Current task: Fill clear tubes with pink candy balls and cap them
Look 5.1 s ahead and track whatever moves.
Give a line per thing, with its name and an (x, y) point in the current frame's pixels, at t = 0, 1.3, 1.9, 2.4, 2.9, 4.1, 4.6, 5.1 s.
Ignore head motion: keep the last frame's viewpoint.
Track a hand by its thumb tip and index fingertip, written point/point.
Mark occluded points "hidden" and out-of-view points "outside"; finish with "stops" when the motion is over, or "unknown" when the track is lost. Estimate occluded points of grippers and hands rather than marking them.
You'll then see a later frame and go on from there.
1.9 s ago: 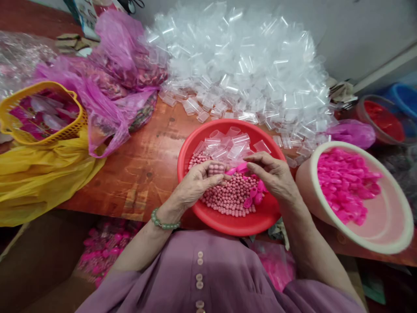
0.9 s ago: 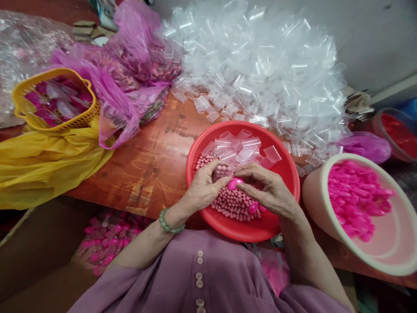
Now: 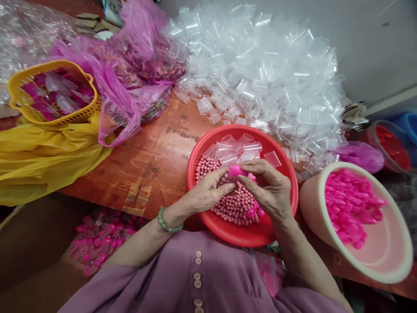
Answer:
clear plastic tube: (227, 178) (223, 182) (219, 209) hidden hidden hidden hidden hidden
pink plastic cap: (237, 171) (227, 171) (224, 198) hidden hidden hidden hidden hidden
clear plastic tube: hidden hidden hidden hidden (211, 153) (208, 174) (208, 165) (209, 169)
left hand: (242, 186)/(245, 180) (237, 181)/(238, 185) (220, 193)/(223, 197) unknown
right hand: (239, 177)/(240, 171) (219, 193)/(226, 166) (218, 214)/(215, 214) (219, 168)/(217, 167) (210, 156)/(212, 146) (219, 184)/(211, 187) (212, 171)/(208, 165) (210, 178)/(205, 172)

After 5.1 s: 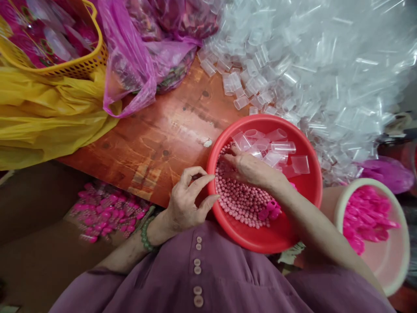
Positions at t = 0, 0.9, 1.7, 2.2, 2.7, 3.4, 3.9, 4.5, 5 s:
clear plastic tube: (226, 162) (226, 158) (227, 194) (243, 196) (256, 197) (255, 192) (263, 200) (253, 177) (251, 186)
left hand: (217, 193)/(215, 176) (221, 200)/(224, 199) (232, 210)/(227, 200) (246, 202)/(248, 192) (261, 206)/(260, 201) (265, 205)/(262, 199) (277, 215)/(278, 202) (269, 193)/(264, 185) (270, 205)/(261, 192)
right hand: (227, 173)/(221, 164) (223, 160)/(222, 161) (224, 191)/(228, 198) (240, 175)/(234, 189) (273, 210)/(259, 188) (270, 204)/(272, 196) (310, 190)/(304, 186) (254, 177)/(249, 176) (260, 176)/(255, 170)

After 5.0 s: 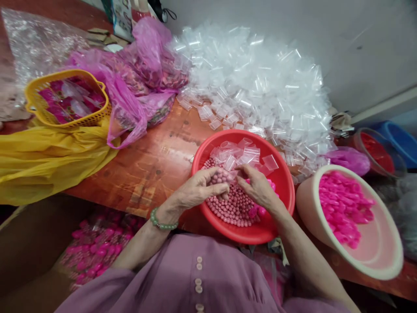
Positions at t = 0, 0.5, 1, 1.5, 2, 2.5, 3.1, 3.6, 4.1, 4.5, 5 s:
clear plastic tube: (221, 177) (220, 179) (223, 182) (222, 181) (220, 174) (223, 173) (223, 169) (223, 170) (226, 174) (227, 177) (233, 178)
pink plastic cap: hidden hidden hidden hidden hidden hidden hidden hidden (265, 174) (246, 177) (244, 177)
clear plastic tube: (241, 172) (247, 170) (244, 177) (243, 180) (236, 177) (230, 183) (223, 190) stops
left hand: (234, 187)/(231, 181) (238, 196)/(226, 185) (234, 195)/(231, 186) (242, 193)/(233, 185) (221, 150)/(232, 175) (230, 165)/(231, 169) (230, 169)/(231, 167) (228, 169)/(229, 171) (234, 178)/(233, 177) (241, 177)/(233, 177) (243, 180)/(240, 178)
right hand: (237, 175)/(233, 171) (242, 177)/(246, 166) (231, 183)/(228, 176) (229, 184)/(235, 181) (239, 176)/(238, 176) (235, 175)/(227, 171) (254, 185)/(251, 186) (251, 186)/(252, 189) (274, 172)/(272, 170) (258, 181)/(255, 176) (243, 183)/(239, 166)

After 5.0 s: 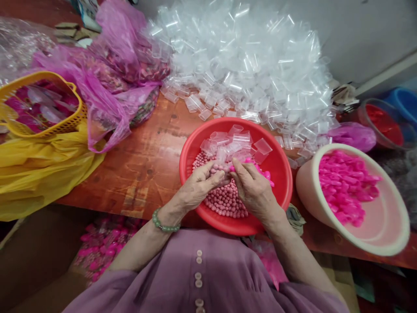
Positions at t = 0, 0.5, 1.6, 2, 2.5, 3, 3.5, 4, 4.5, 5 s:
clear plastic tube: (220, 171) (224, 175) (217, 177) (218, 184) (213, 192) hidden hidden hidden hidden hidden
pink plastic cap: (233, 169) (234, 163) (223, 168) (222, 169) (215, 177) hidden hidden hidden hidden hidden
clear plastic tube: (216, 184) (216, 184) (216, 184) (216, 184) (216, 184) (216, 184) (212, 180) (203, 170) (201, 170) (216, 190)
left hand: (230, 173)/(229, 170) (231, 186)/(236, 177) (228, 177)/(229, 183) (220, 164)/(232, 180) (212, 163)/(228, 180) (89, 258)/(87, 255) (178, 177)/(176, 163) (191, 166)/(186, 146) (191, 166)/(185, 146) (192, 165)/(190, 147)
right hand: (233, 175)/(227, 158) (236, 165)/(235, 154) (215, 186)/(220, 157) (212, 189)/(218, 158) (207, 203)/(211, 165) (226, 184)/(223, 175) (212, 184)/(213, 179) (206, 174)/(196, 164) (198, 176)/(197, 166) (219, 200)/(216, 196)

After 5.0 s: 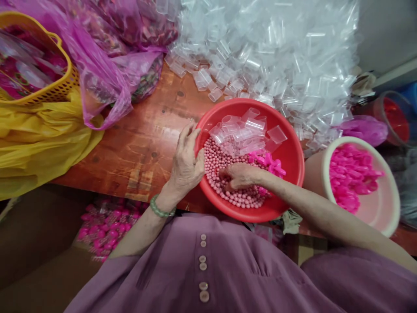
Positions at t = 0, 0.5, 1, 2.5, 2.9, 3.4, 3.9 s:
clear plastic tube: (225, 177) (237, 175) (243, 166) (235, 152) (232, 150) (231, 146) (230, 147)
pink plastic cap: hidden hidden hidden hidden hidden (260, 150) (249, 148)
left hand: (205, 150)/(205, 129) (236, 180)/(233, 168) (242, 169)/(246, 167) (240, 169)/(246, 147) (233, 163)/(245, 144) (240, 151)/(238, 147) (248, 159)/(237, 147)
right hand: (228, 187)/(224, 183) (232, 175)/(234, 178) (247, 157)/(240, 162) (245, 167)/(239, 167) (242, 164)/(229, 159) (253, 154)/(254, 151) (255, 135)/(253, 136)

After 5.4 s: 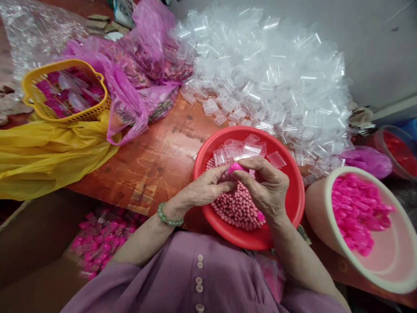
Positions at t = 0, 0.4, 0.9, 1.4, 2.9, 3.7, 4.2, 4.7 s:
left hand: (243, 188)/(250, 180) (242, 186)/(242, 182) (244, 175)/(237, 183) (243, 182)/(239, 183) (244, 187)/(242, 184) (244, 184)/(241, 181) (243, 178)/(234, 186) (236, 161)/(236, 184)
right hand: (234, 171)/(237, 167) (234, 168)/(235, 167) (222, 185)/(229, 154) (233, 174)/(235, 162) (236, 173)/(235, 168) (234, 172)/(235, 164) (218, 187)/(227, 156) (220, 185)/(229, 156)

